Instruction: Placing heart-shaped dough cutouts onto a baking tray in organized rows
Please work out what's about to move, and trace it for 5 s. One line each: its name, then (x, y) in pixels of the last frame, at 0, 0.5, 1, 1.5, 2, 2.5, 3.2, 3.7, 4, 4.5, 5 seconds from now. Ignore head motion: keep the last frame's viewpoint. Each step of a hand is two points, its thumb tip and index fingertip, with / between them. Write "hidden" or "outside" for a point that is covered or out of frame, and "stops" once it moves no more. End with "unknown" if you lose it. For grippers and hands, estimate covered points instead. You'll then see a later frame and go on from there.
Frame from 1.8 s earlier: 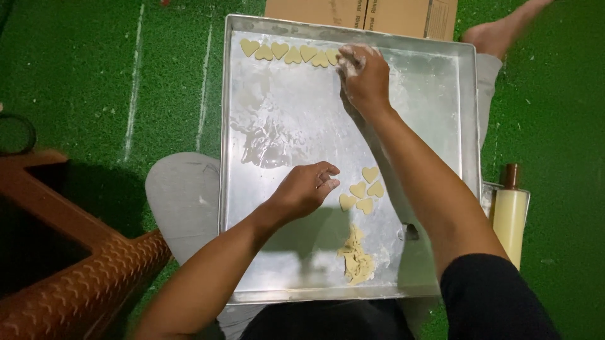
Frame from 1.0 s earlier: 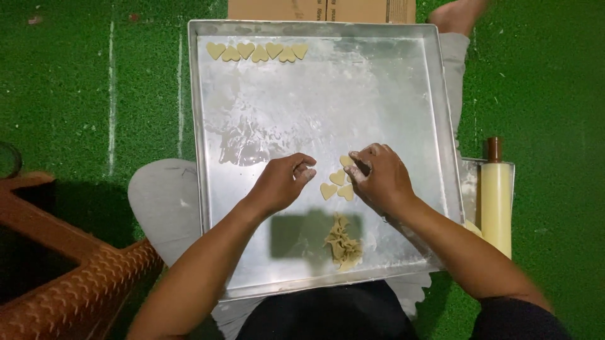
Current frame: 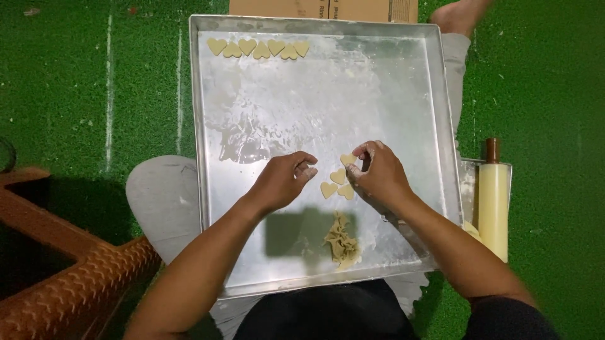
heart-shaped dough cutout: (348, 161) (348, 161) (348, 161) (346, 163) (347, 163) (327, 166) (319, 163) (316, 117) (317, 53) (317, 65) (318, 64)
left hand: (310, 172)/(313, 163) (311, 173)/(314, 164) (309, 172)/(313, 163) (310, 174)/(314, 165) (311, 174)/(314, 164) (320, 168)/(321, 166) (309, 153)/(314, 161) (300, 143)/(304, 138) (300, 146)/(308, 145) (303, 147)/(311, 150) (304, 149)/(310, 153)
right hand: (352, 170)/(357, 157) (352, 171)/(356, 160) (356, 165)/(358, 161) (356, 161)/(353, 165) (351, 165)/(350, 165) (338, 161)/(331, 162) (335, 163)/(326, 157) (326, 115)/(328, 109) (324, 53)/(324, 54) (330, 51)/(342, 60) (321, 64)/(327, 59)

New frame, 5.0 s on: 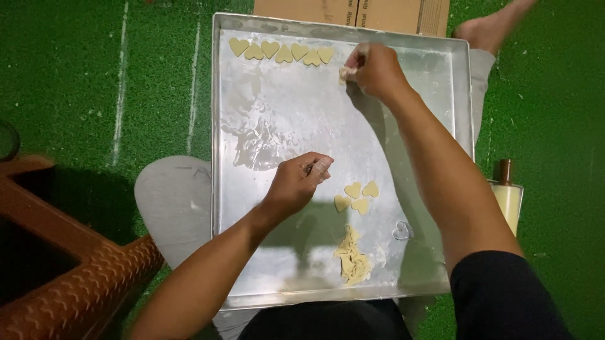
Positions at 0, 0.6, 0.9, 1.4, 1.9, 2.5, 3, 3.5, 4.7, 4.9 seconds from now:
heart-shaped dough cutout: (343, 76) (339, 59) stops
heart-shaped dough cutout: (342, 203) (342, 203) (342, 203) (342, 203) (342, 203) (342, 203) (342, 203) (345, 203) (359, 211) (355, 202)
left hand: (328, 165)/(332, 167) (329, 165)/(332, 168) (329, 166)/(332, 168) (329, 166)/(331, 167) (334, 211)/(337, 194) (339, 213)/(340, 197) (338, 202)/(337, 193) (341, 195)/(342, 197) (353, 216)/(350, 210) (352, 198)/(350, 197)
right hand: (346, 75)/(352, 72) (348, 60)/(350, 59) (348, 59)/(347, 58) (342, 63)/(345, 59) (357, 183)/(356, 175) (360, 203)/(358, 193) (361, 205)/(360, 197) (360, 204)/(360, 196) (359, 222)/(354, 204) (354, 219)/(356, 205)

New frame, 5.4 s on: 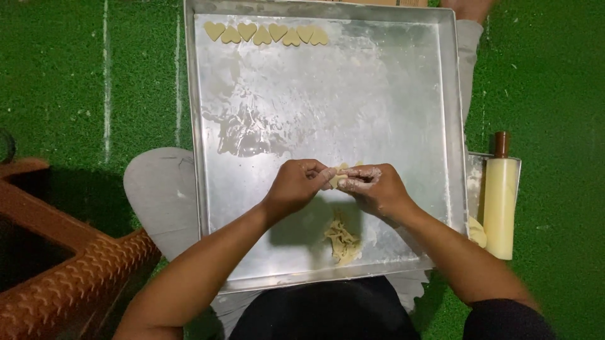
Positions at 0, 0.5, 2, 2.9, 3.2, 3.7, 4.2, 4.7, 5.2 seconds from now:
heart-shaped dough cutout: (337, 178) (335, 175) (334, 39) (329, 35) (330, 34) (335, 36) stops
left hand: (333, 171)/(331, 178) (337, 182)/(335, 170) (321, 170)/(324, 155) (321, 171)/(324, 158) (322, 171)/(325, 157) (320, 169)/(323, 160) stops
right hand: (340, 187)/(340, 175) (337, 179)/(337, 167) (340, 34)/(336, 30) (335, 44)/(339, 34) (335, 41)/(338, 26) (336, 112)/(342, 109) (348, 177)/(349, 174) (346, 178)/(347, 168) (345, 178)/(348, 178)

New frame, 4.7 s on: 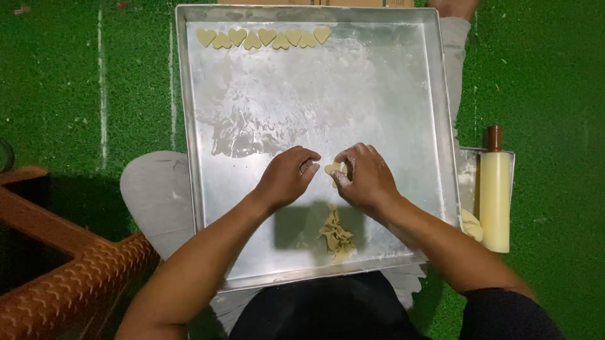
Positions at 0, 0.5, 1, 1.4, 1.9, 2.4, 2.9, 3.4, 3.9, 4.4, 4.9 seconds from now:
heart-shaped dough cutout: (332, 169) (332, 169) (332, 169) (332, 169) (329, 172) (328, 176) (331, 164) (323, 164) (323, 171) (333, 52) (342, 32)
left hand: (313, 167)/(317, 159) (312, 167)/(317, 159) (313, 168)/(317, 160) (314, 170)/(318, 161) (319, 175)/(322, 162) (322, 180)/(323, 171) (322, 160)/(323, 162) (321, 169)/(322, 161) (323, 180)/(319, 144) (317, 164)/(312, 134) (315, 165)/(317, 143)
right hand: (337, 173)/(338, 163) (336, 172)/(339, 172) (337, 167)/(337, 169) (340, 169)/(337, 170) (329, 171)/(334, 174) (327, 174)/(333, 178) (336, 167)/(330, 156) (331, 167)/(327, 159) (323, 175)/(322, 157) (337, 46)/(337, 38) (346, 33)/(349, 26)

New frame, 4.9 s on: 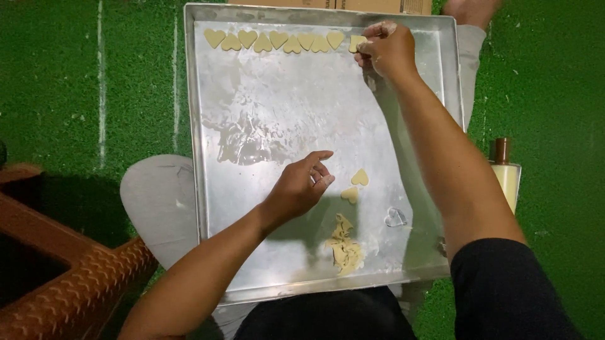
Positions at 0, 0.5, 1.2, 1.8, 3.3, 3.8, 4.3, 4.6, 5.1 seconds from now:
left hand: (328, 180)/(330, 157) (329, 181)/(332, 164) (329, 182)/(332, 167) stops
right hand: (362, 45)/(366, 38) (352, 54)/(361, 42) (351, 51)/(360, 45) (348, 110)/(354, 109) (361, 185)/(363, 168) (363, 176)/(362, 176) (368, 180)/(365, 182) (364, 183)/(359, 178) (364, 186)/(363, 187)

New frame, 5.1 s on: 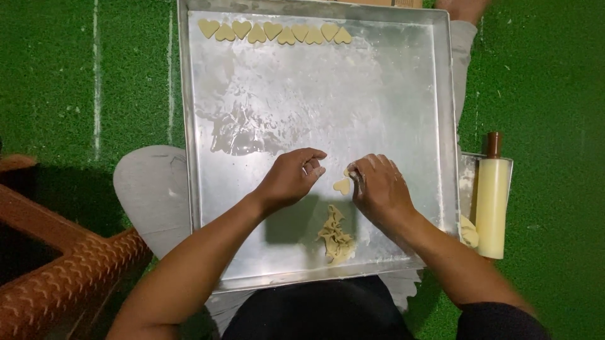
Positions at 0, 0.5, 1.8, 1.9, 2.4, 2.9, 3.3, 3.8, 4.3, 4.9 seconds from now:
heart-shaped dough cutout: (348, 174) (340, 181) (337, 181) (335, 178) (357, 123) (355, 25) stops
left hand: (319, 169)/(322, 157) (325, 174)/(325, 160) (328, 188)/(331, 182) (328, 190)/(332, 177) (322, 174)/(326, 157) (322, 175)/(328, 166) stops
right hand: (354, 173)/(354, 174) (352, 177)/(348, 177) (342, 177)/(337, 168) (337, 184)/(338, 169) (370, 122)/(368, 119) (359, 26)/(362, 23) (359, 29)/(362, 26) (359, 28)/(365, 18) (361, 29)/(365, 27) (357, 28)/(357, 22)

